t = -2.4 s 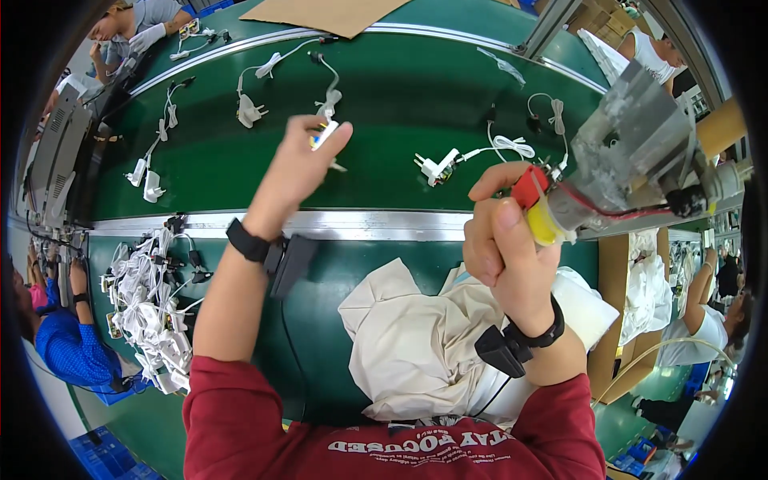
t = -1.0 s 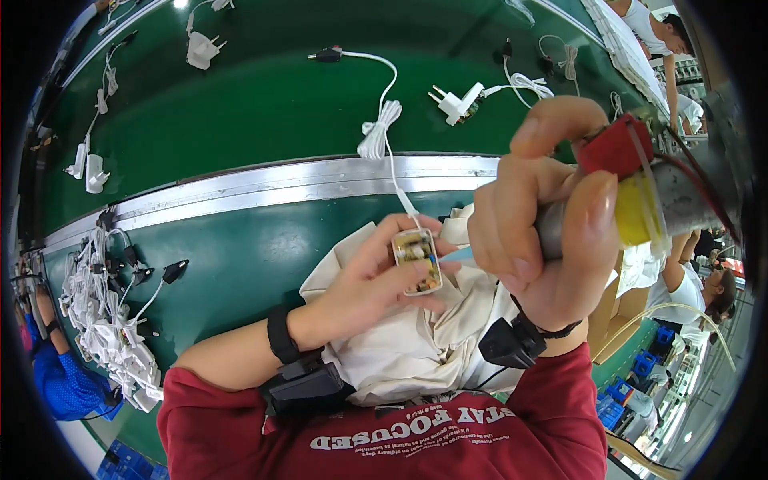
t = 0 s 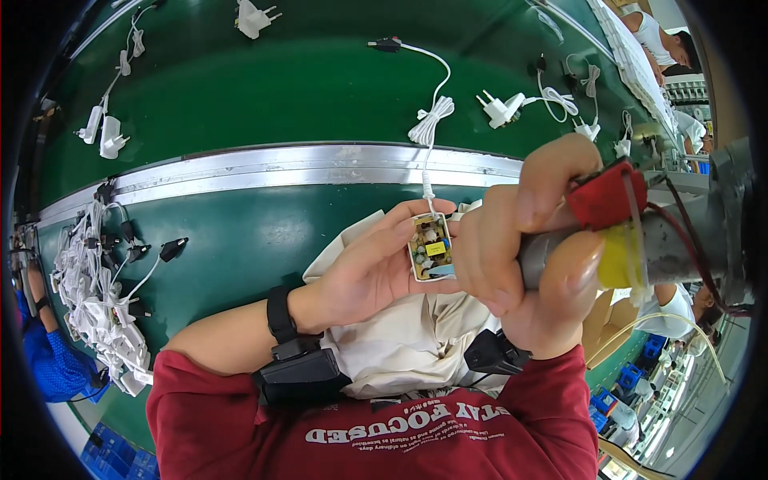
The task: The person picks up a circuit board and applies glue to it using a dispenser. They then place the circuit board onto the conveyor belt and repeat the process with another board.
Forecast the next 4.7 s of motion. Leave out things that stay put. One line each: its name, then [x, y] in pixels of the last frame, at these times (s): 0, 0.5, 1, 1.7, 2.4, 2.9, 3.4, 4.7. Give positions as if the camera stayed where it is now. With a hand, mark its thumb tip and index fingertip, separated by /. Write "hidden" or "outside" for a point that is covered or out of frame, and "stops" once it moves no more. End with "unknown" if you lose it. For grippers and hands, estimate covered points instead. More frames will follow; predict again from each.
glue dispenser with red switch: [648, 246] [650, 222] [619, 193] [555, 160] [596, 146] [595, 156] [602, 171] [606, 197]
white adapter with circuit board: [431, 247] [432, 237] [441, 48] [464, 80] stops
white adapter with circuit board: [252, 18] [252, 18] [252, 18] [330, 29] [405, 235] [397, 229] stops
left hand: [408, 218]/[449, 203] [399, 199]/[448, 200] [438, 77]/[434, 47] [341, 36]/[326, 20] [410, 241]/[422, 205] unknown
right hand: [614, 260]/[535, 195] [587, 196]/[515, 160] [559, 192]/[486, 147] [473, 159]/[440, 136] [530, 112]/[475, 97] [534, 133]/[485, 129] [546, 145]/[483, 133] [516, 177]/[460, 174]

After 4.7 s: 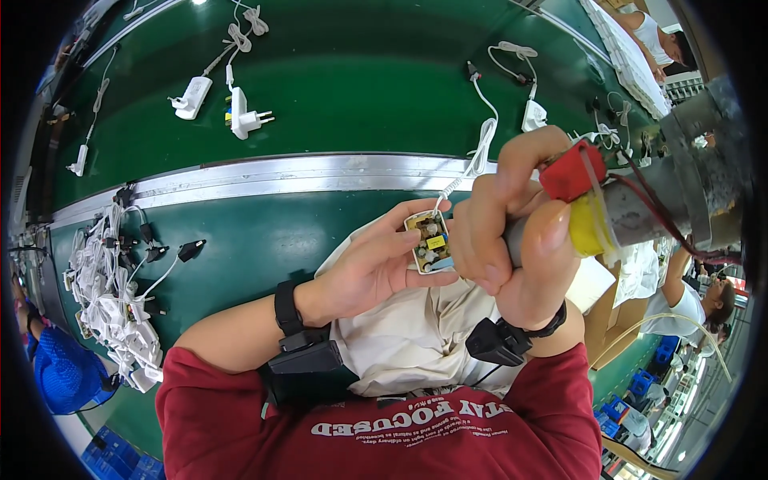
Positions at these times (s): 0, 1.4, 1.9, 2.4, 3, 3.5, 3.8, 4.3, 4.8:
glue dispenser with red switch: [626, 214] [622, 180] [644, 185] [668, 174] [654, 187] [665, 209] [657, 212] [648, 229] [645, 220]
white adapter with circuit board: [430, 242] [509, 104] [509, 104] [509, 104] [509, 104] [509, 104] [509, 104] [509, 104] hidden
white adapter with circuit board: [240, 114] [277, 97] [342, 142] [439, 268] [428, 260] [418, 253] stops
left hand: [417, 229]/[445, 204] [295, 94]/[278, 62] [364, 148]/[357, 128] [443, 273]/[456, 229] unknown
right hand: [551, 199]/[496, 195] [540, 168]/[489, 150] [575, 152]/[521, 138] [584, 136]/[542, 126] [586, 160]/[525, 142] [612, 188]/[519, 148] [598, 198]/[519, 165] [554, 238]/[498, 193] [553, 219]/[492, 186]

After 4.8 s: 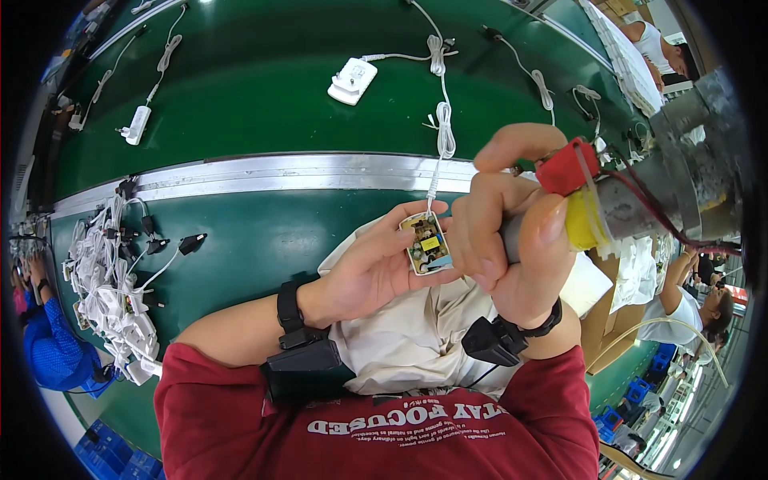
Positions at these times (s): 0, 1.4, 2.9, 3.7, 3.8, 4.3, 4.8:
glue dispenser with red switch: [619, 209] [656, 191] [632, 191] [604, 182] [597, 186] [590, 161] [611, 177]
white adapter with circuit board: [426, 244] [521, 116] hidden hidden hidden hidden hidden
white adapter with circuit board: [352, 80] [388, 179] [430, 247] [437, 229] [437, 229] [437, 217] [479, 111]
left hand: [412, 229]/[443, 207] [371, 147]/[397, 144] [422, 246]/[443, 212] [417, 226]/[442, 202] [416, 224]/[442, 202] [415, 213]/[440, 197] [466, 143]/[473, 98]
right hand: [539, 207]/[487, 182] [598, 163]/[522, 136] [573, 170]/[521, 157] [544, 180]/[498, 162] [525, 188]/[488, 174] [531, 157]/[489, 148] [559, 173]/[496, 154]

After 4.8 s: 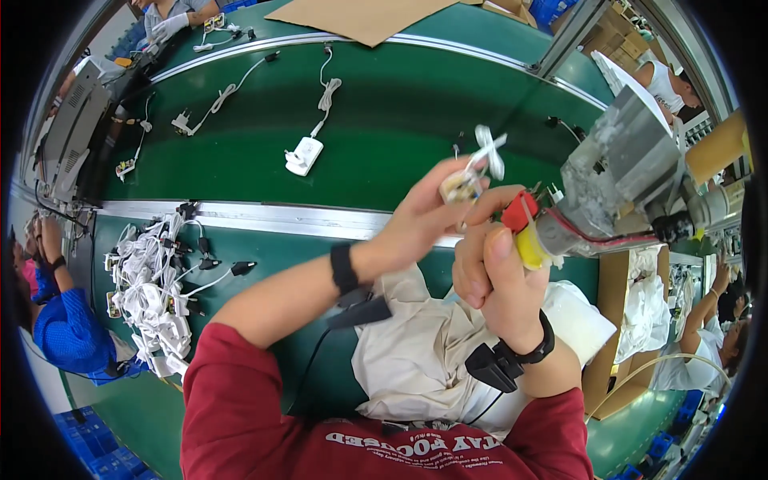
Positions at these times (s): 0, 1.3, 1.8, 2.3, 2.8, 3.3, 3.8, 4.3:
glue dispenser with red switch: [564, 228] [586, 213] [578, 226] [582, 235] [580, 244] [580, 246] [588, 251] [587, 280]
white adapter with circuit board: [304, 156] [446, 309] [439, 311] [437, 302] [437, 300] [438, 297] [434, 296] [431, 309]
left hand: [472, 208]/[481, 170] [448, 324]/[465, 286] [446, 326]/[464, 287] [445, 310]/[460, 281] unknown
right hand: [507, 228]/[478, 217] [525, 201]/[497, 197] [512, 224]/[497, 210] [535, 218]/[504, 220] [526, 240]/[504, 236] [525, 247]/[506, 239] [511, 246]/[501, 238] [508, 285]/[495, 263]

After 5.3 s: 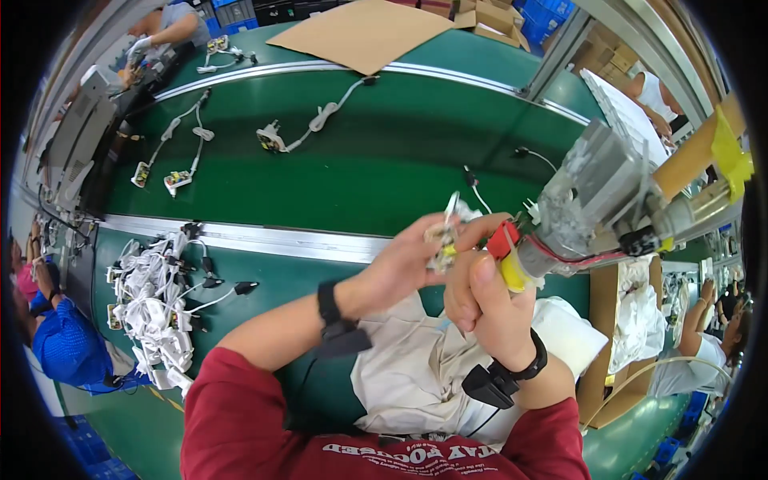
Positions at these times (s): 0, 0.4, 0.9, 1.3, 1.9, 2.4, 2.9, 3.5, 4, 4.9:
glue dispenser with red switch: [542, 250] [534, 237] [525, 238] [534, 229] [532, 231] [525, 234] [526, 232] [518, 225] [515, 229] [498, 237]
white adapter with circuit board: [442, 246] [437, 206] [437, 206] [437, 206] [437, 206] [437, 206] hidden hidden hidden hidden
white adapter with circuit board: [270, 138] [270, 138] [351, 189] [406, 304] [403, 309] [409, 308] [412, 307] [415, 289] [413, 285] [416, 282]
left hand: [441, 238]/[457, 217] [371, 160]/[376, 128] [350, 185]/[358, 181] [404, 296]/[417, 275] [421, 319]/[435, 298] [422, 319]/[435, 297] [422, 318]/[435, 296] [416, 304]/[429, 282] [412, 298]/[425, 277] [410, 287]/[428, 276]
right hand: [488, 258]/[466, 244] [470, 239]/[459, 235] [453, 240]/[447, 239] [467, 221]/[456, 224] [470, 225]/[454, 227] [463, 231]/[451, 232] [466, 231]/[455, 231] [477, 216]/[459, 226] [468, 229]/[458, 237] [457, 243]/[447, 247]

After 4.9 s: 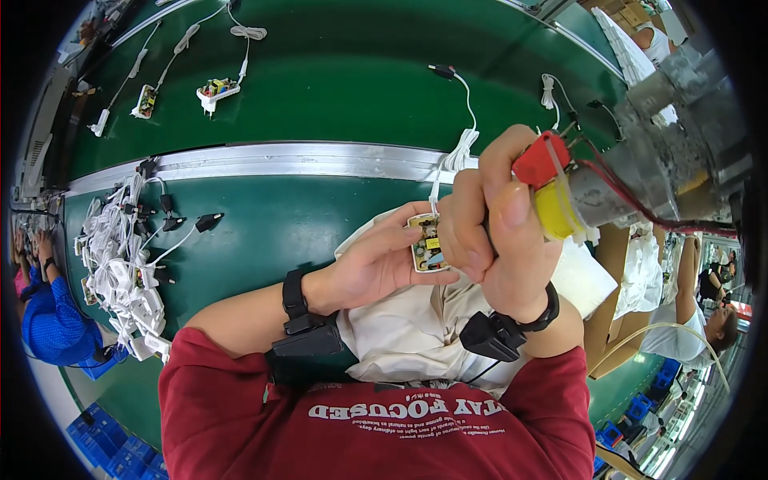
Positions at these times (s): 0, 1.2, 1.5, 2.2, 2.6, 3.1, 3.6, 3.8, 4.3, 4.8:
glue dispenser with red switch: [593, 196] [623, 168] [610, 158] [619, 145] [609, 145] [593, 140] [598, 151] [591, 153] [594, 155] [584, 176]
white adapter with circuit board: [428, 242] [441, 110] [428, 82] stops
white adapter with circuit board: [217, 91] [217, 91] [217, 91] [417, 221] [432, 233] [426, 226] [419, 206] [417, 205] [420, 207] [414, 212]
left hand: [418, 227]/[446, 209] [446, 126]/[457, 92] [386, 76]/[381, 58] [410, 199]/[418, 178] [437, 254]/[455, 212] [436, 253]/[454, 210] [425, 228]/[442, 194] [421, 222]/[440, 190] [420, 220]/[439, 191] [416, 205]/[447, 193]
right hand: [522, 196]/[488, 186] [550, 148]/[496, 140] [532, 136]/[491, 136] [544, 113]/[503, 117] [550, 110]/[504, 114] [520, 118]/[502, 122] [541, 118]/[495, 132] [536, 125]/[498, 142] [539, 132]/[493, 133] [501, 174]/[478, 158]

